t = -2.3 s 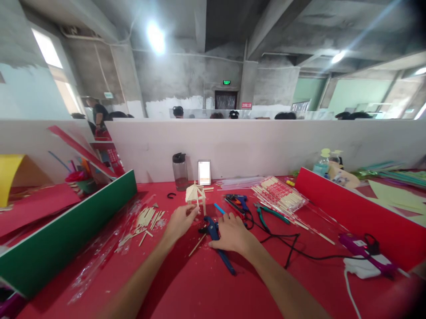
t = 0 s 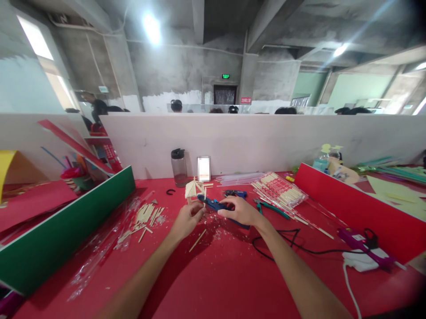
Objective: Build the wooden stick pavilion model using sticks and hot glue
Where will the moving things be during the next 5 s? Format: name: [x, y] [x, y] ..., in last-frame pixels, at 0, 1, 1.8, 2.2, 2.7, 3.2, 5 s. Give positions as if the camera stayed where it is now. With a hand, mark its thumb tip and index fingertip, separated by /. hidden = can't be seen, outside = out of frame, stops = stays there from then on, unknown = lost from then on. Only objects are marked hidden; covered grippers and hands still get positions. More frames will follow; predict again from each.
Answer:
blue ratchet cutter: [218, 206] [218, 206] [214, 212] [213, 212] [212, 212] [212, 212] [217, 224]
left hand: [207, 208]/[207, 214] [206, 209]/[207, 213] [205, 212]/[207, 199] [203, 214]/[206, 201] [202, 214]/[205, 201] [202, 213]/[205, 201] [199, 213]/[201, 207]
right hand: [220, 212]/[218, 207] [219, 212]/[217, 207] [216, 215]/[213, 211] [214, 214]/[211, 212] [214, 215]/[211, 212] [215, 213]/[213, 215] [219, 227]/[226, 220]

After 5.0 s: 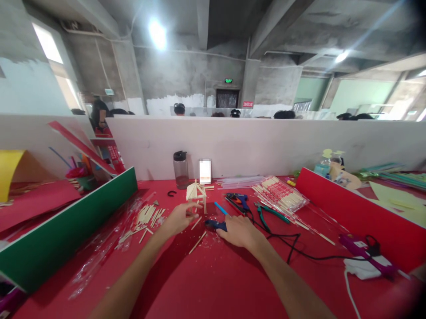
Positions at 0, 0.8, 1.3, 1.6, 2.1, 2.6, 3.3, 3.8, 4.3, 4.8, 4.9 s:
short wooden stick: [199, 206] [206, 209] [199, 198] [197, 194] [195, 187] stops
left hand: [200, 215]/[202, 209] [200, 216]/[211, 213] [196, 209]/[206, 207] [198, 206]/[202, 201] [197, 201]/[194, 186] stops
right hand: [219, 230]/[227, 223] [209, 206]/[206, 209] [199, 199]/[199, 197] [200, 192]/[201, 192] [199, 189]/[198, 189] [198, 188]/[198, 189] [195, 191]/[197, 189] stops

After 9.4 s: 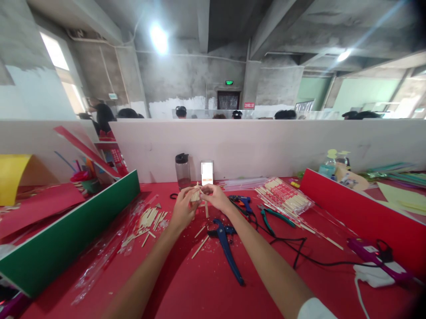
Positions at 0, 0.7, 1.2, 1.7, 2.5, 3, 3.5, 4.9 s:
blue hot glue gun: [242, 200] [242, 200] [242, 200] [242, 200] [240, 200] [240, 185] [242, 175] [217, 199]
short wooden stick: [198, 191] [200, 195] [200, 199] [195, 196] [193, 200] stops
left hand: [198, 200]/[199, 189] [199, 200]/[203, 195] [200, 203]/[204, 201] [192, 201]/[196, 199] [189, 205]/[196, 204] stops
right hand: [199, 196]/[199, 192] [199, 195]/[199, 191] [199, 195]/[199, 191] [201, 193]/[199, 190] [242, 201]/[245, 199] [245, 192]/[243, 193] [243, 187]/[244, 186] [214, 202]/[218, 203]

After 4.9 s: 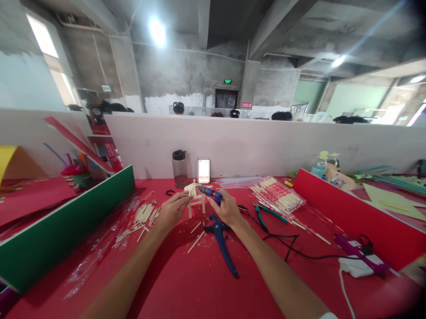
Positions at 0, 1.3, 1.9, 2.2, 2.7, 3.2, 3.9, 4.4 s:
right hand: [210, 199]/[214, 200] [211, 200]/[214, 200] [213, 202]/[218, 204] [214, 206]/[219, 207] [214, 204]/[217, 205] stops

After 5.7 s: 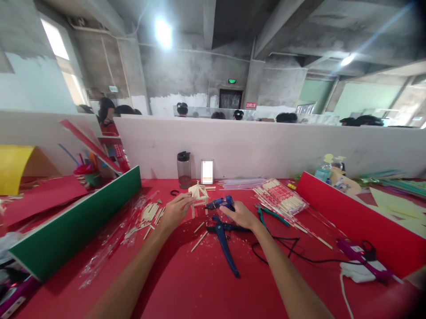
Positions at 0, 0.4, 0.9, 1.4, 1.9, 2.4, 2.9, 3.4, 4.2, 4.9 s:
blue hot glue gun: [223, 204] [241, 188] [244, 184] [226, 207] [242, 187] [235, 193] stops
short wooden stick: [197, 200] [193, 198] [192, 197] [192, 197] [193, 198] [194, 198] [199, 199] [198, 197] [197, 195] [194, 189]
left hand: [191, 202]/[196, 201] [190, 201]/[194, 200] [187, 201]/[192, 199] [187, 201]/[192, 199] [188, 201]/[193, 200] [188, 202]/[194, 201] [192, 203]/[198, 203] [194, 201]/[199, 200] [196, 199]/[200, 197] [191, 195]/[191, 189]
right hand: [221, 207]/[225, 214] [242, 196]/[234, 200] [241, 196]/[241, 192] [232, 221]/[227, 214] [238, 196]/[238, 197] [238, 200]/[242, 197] [221, 184]/[221, 180] [202, 186]/[195, 182] [199, 189]/[195, 185] [198, 190]/[195, 185]

